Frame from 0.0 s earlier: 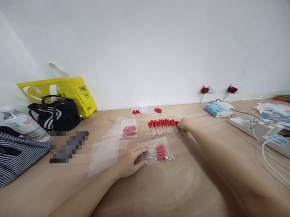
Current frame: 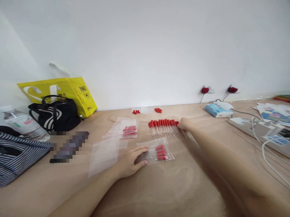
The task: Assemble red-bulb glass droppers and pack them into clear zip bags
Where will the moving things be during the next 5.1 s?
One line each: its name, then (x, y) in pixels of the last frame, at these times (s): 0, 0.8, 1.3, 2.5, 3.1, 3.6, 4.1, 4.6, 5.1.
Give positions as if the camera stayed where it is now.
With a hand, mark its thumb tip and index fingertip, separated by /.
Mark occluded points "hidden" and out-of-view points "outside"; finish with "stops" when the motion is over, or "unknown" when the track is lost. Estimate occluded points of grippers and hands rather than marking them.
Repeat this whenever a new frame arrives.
clear zip bag: (155, 152) (156, 151) (156, 151) (155, 152) (153, 151) (146, 162) (133, 125) (125, 126) (125, 126)
red-bulb glass dropper: (181, 127) (180, 133) (177, 134) (156, 146) (152, 146) hidden hidden hidden hidden
left hand: (147, 162)/(150, 151) (147, 161)/(150, 151) (147, 161)/(150, 151) (146, 161)/(148, 145) (147, 161)/(149, 146) (160, 157)/(160, 148) (130, 119)/(128, 118) (130, 131)/(130, 131) (113, 168)/(107, 155)
right hand: (174, 124)/(177, 124) (179, 130)/(183, 122) (177, 131)/(181, 129) (160, 141)/(159, 145) (159, 144)/(158, 142) (157, 152)/(158, 146) (160, 143)/(162, 140) (159, 146)/(160, 143) (159, 147)/(159, 145)

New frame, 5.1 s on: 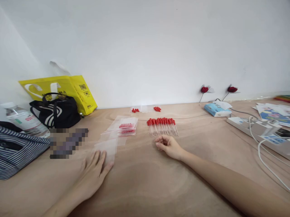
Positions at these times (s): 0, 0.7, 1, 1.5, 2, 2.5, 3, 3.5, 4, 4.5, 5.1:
clear zip bag: (103, 154) (146, 150) (144, 149) (145, 150) (144, 149) (145, 149) (147, 149) (146, 148) (147, 148) (149, 150) (154, 152)
red-bulb glass dropper: hidden (175, 126) (175, 126) (175, 126) (175, 126) (175, 126) (175, 126) (175, 126) (182, 128) (165, 140) (170, 139)
left hand: (111, 164)/(105, 152) (150, 158)/(152, 151) (152, 160)/(154, 147) (152, 160)/(155, 147) (152, 159)/(155, 144) (146, 159)/(149, 143) (149, 158)/(150, 142) (148, 158)/(150, 143) (149, 158)/(150, 143) (151, 160)/(152, 144) (156, 161)/(157, 144)
right hand: (156, 145)/(156, 143) (159, 150)/(158, 151) (162, 157)/(161, 159) (164, 166)/(155, 150) (163, 171)/(152, 154) (164, 166)/(154, 146) (173, 120)/(175, 122) (174, 122)/(173, 122) (186, 120)/(185, 121) (175, 132)/(176, 132) (177, 131)/(178, 132)

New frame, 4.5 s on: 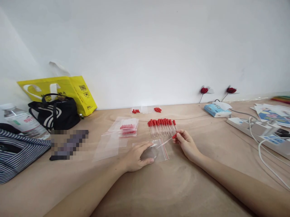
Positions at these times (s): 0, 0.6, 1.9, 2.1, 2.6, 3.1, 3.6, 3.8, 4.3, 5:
red-bulb glass dropper: (168, 141) (173, 140) (159, 148) (157, 150) (156, 150) stops
red-bulb glass dropper: (175, 125) (175, 125) (175, 125) (175, 125) (176, 126) (182, 125) (173, 139) (165, 147) (158, 151) (157, 152)
left hand: (153, 161)/(154, 145) (158, 162)/(159, 145) (150, 161)/(151, 146) (147, 161)/(150, 148) (148, 162)/(151, 148) (149, 162)/(155, 151) (149, 162)/(154, 148) stops
right hand: (177, 132)/(177, 133) (179, 131)/(180, 132) (165, 147)/(165, 147) (165, 147)/(162, 151) (173, 122)/(175, 123) (179, 117)/(179, 118) (178, 132)/(178, 131) (169, 147)/(169, 146) (175, 127)/(174, 127) (173, 120)/(172, 122)

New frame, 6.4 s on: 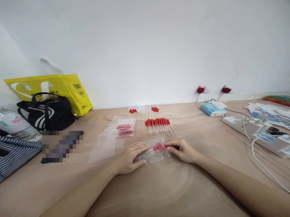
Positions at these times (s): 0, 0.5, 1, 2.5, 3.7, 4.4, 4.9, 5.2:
red-bulb glass dropper: (159, 149) (155, 154) (154, 154) hidden hidden hidden hidden hidden
red-bulb glass dropper: (170, 126) (170, 126) hidden (155, 147) hidden hidden hidden hidden
red-bulb glass dropper: hidden hidden (168, 126) (168, 126) hidden (172, 141) (163, 147) (155, 152)
right hand: (167, 149)/(164, 149) (168, 134)/(169, 135) unknown

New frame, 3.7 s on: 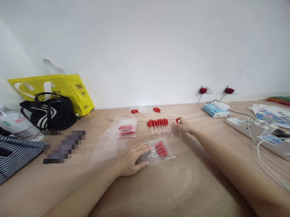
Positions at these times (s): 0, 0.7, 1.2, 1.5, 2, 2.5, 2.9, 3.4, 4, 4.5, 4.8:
clear zip bag: (156, 152) (157, 151) (156, 150) (155, 151) (155, 151) (161, 157) (154, 133) (132, 125) (136, 123) stops
clear zip bag: (104, 149) (104, 149) (104, 149) (104, 149) (104, 149) (104, 149) (104, 149) (103, 155) (138, 168) (144, 155) (145, 155)
red-bulb glass dropper: hidden (175, 142) (166, 149) (158, 153) (157, 156) hidden hidden hidden hidden hidden hidden
left hand: (148, 164)/(153, 149) (149, 163)/(153, 149) (149, 163)/(153, 149) (148, 163)/(152, 149) (148, 163)/(152, 149) (150, 168)/(157, 152) (128, 137)/(128, 134) (102, 147)/(95, 140) (135, 164)/(147, 162) (151, 162)/(155, 155) (151, 162)/(155, 151)

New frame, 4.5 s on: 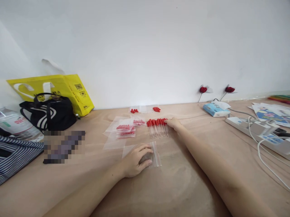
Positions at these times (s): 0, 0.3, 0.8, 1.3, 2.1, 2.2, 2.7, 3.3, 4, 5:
clear zip bag: (143, 155) (144, 155) (145, 155) (145, 154) (155, 154) (155, 154) stops
red-bulb glass dropper: (167, 127) (171, 123) (171, 140) (168, 143) (162, 153) (159, 154) (154, 155) stops
red-bulb glass dropper: hidden hidden (168, 126) (168, 126) (168, 126) (168, 126) (168, 126) (168, 126) hidden (161, 145)
left hand: (151, 162)/(155, 155) (150, 162)/(154, 151) (152, 163)/(155, 151) (153, 163)/(156, 149) (147, 166)/(151, 152) (148, 168)/(151, 152) (149, 167)/(152, 152) (143, 165)/(146, 151) (144, 164)/(147, 150) (144, 163)/(148, 150)
right hand: (165, 121)/(168, 123) (168, 117)/(171, 120) (175, 134)/(177, 131) (171, 137)/(173, 135) (168, 152)/(167, 149) (168, 152)/(166, 147) (165, 146)/(163, 140) (165, 120)/(165, 121) unknown

